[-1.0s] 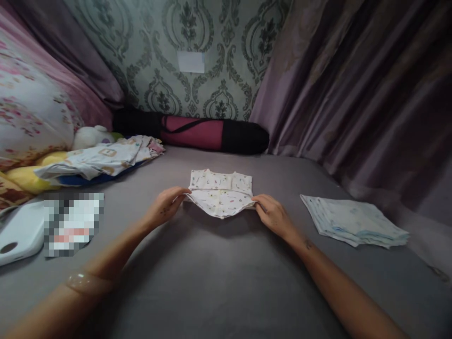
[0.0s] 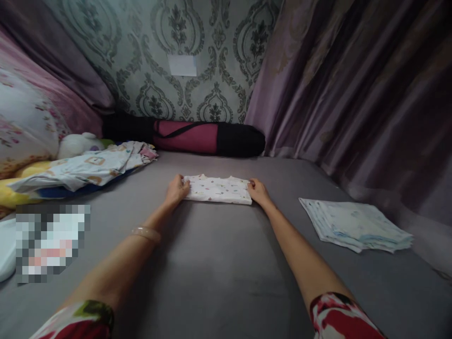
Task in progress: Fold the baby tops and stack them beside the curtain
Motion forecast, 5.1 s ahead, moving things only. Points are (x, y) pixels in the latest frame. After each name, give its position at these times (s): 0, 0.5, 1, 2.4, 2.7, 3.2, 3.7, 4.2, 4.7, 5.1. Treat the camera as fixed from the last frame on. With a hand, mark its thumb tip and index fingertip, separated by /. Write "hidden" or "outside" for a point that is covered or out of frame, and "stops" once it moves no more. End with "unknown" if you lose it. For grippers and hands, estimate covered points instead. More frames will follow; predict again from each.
left hand: (188, 181)/(185, 179) (211, 188)/(211, 181) (213, 193)/(211, 183) (215, 189)/(216, 181) (210, 189)/(207, 180) (203, 189)/(199, 180) (197, 187)/(193, 180) (192, 185)/(191, 180) (187, 184)/(190, 180) (182, 185)/(187, 179)
right hand: (249, 184)/(248, 179) (222, 190)/(220, 179) (214, 194)/(212, 183) (218, 188)/(216, 180) (221, 189)/(221, 180) (228, 189)/(227, 180) (236, 187)/(240, 180) (231, 186)/(235, 178) (227, 185)/(230, 178) (211, 183)/(213, 175)

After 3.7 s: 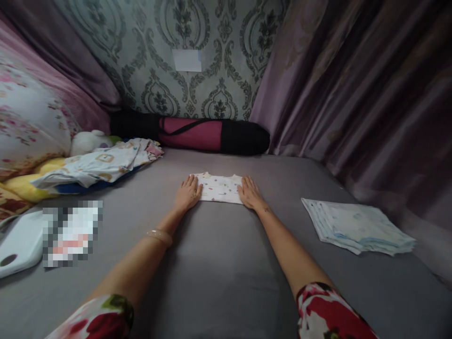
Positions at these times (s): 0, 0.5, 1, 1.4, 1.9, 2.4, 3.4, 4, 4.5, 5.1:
left hand: (201, 185)/(198, 178) (197, 183)/(196, 178) (192, 182)/(194, 178) (187, 183)/(191, 177) (180, 185)/(184, 177) (179, 185)/(182, 177) (195, 181)/(197, 175) (214, 187)/(213, 185) (217, 187)/(217, 179) (204, 179)/(203, 173)
right hand: (239, 186)/(244, 178) (234, 184)/(238, 176) (230, 184)/(233, 176) (215, 182)/(217, 173) (203, 182)/(206, 173) (190, 183)/(193, 174) (207, 181)/(209, 171) (222, 184)/(223, 176) (228, 186)/(228, 178) (241, 184)/(243, 177)

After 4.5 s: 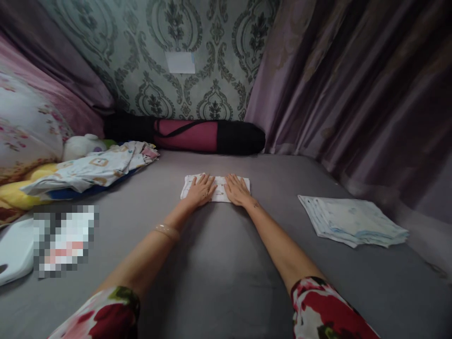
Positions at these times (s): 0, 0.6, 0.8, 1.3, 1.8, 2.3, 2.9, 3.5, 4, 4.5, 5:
white baby top with small print: (218, 189) (218, 189) (216, 188) (216, 187) (221, 184) (218, 225) stops
left hand: (214, 187)/(214, 179) (200, 180)/(200, 174) (198, 180)/(196, 174) (197, 181)/(196, 177) (192, 177)/(193, 173) (175, 241)/(190, 234) (217, 227)/(219, 211) (220, 230)/(220, 208) (207, 226)/(206, 208) (194, 218)/(193, 204) (186, 211)/(189, 203)
right hand: (225, 186)/(225, 177) (238, 183)/(240, 176) (241, 184)/(241, 177) (243, 182)/(242, 179) (255, 183)/(252, 178) (266, 237)/(246, 231) (218, 229)/(217, 210) (223, 225)/(219, 207) (233, 221)/(237, 204) (240, 219)/(244, 202) (211, 222)/(211, 205)

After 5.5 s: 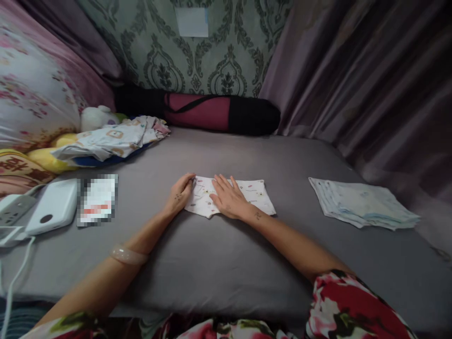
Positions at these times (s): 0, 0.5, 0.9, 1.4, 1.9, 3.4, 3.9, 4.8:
left hand: (191, 181)/(197, 177) (190, 180)/(196, 176) (190, 180)/(195, 175) (223, 197)/(226, 185) (225, 198)/(225, 183) (229, 190)/(230, 182) (227, 204)/(224, 185) (197, 191)/(189, 195)
right hand: (212, 195)/(213, 180) (199, 195)/(202, 180) (189, 195)/(193, 179) (227, 196)/(226, 181) (233, 197)/(232, 182) (234, 189)/(233, 181) (239, 198)/(239, 184) (265, 196)/(265, 199)

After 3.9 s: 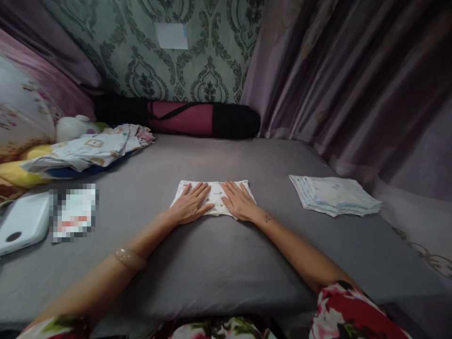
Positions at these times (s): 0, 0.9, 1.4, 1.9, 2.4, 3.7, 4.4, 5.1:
white baby top with small print: (215, 199) (213, 198) (210, 198) (242, 192) (338, 189) (333, 192) stops
left hand: (212, 205)/(210, 187) (182, 194)/(175, 199) unknown
right hand: (224, 198)/(224, 185) (250, 195)/(250, 198) (245, 198)/(246, 200) (279, 193)/(277, 195) (384, 186)/(381, 187) (362, 182)/(358, 182) (323, 178)/(328, 177) (304, 180)/(306, 175)

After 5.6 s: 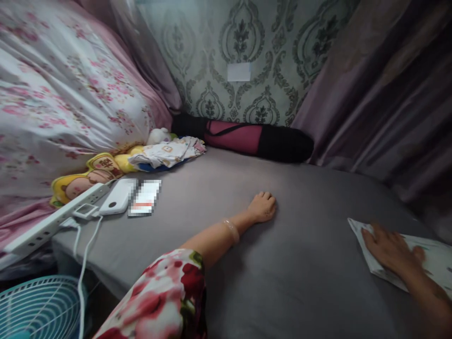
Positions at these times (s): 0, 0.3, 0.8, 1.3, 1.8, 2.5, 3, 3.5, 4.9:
white baby top with lion print: (164, 152) (164, 152) (164, 152) (162, 151) (163, 152) (166, 145) (169, 140) (232, 156) (283, 201)
left hand: (276, 207)/(275, 203) (251, 200)/(256, 200) (166, 158)/(171, 157) (154, 159)/(151, 162) (160, 163)/(154, 160) unknown
right hand: (364, 230)/(371, 221) (330, 225)/(335, 211) (277, 226)/(281, 213) (276, 226)/(279, 214) (276, 225)/(280, 214) (277, 225)/(280, 214) (276, 225)/(280, 214) (277, 226)/(279, 215) (296, 159)/(294, 156)

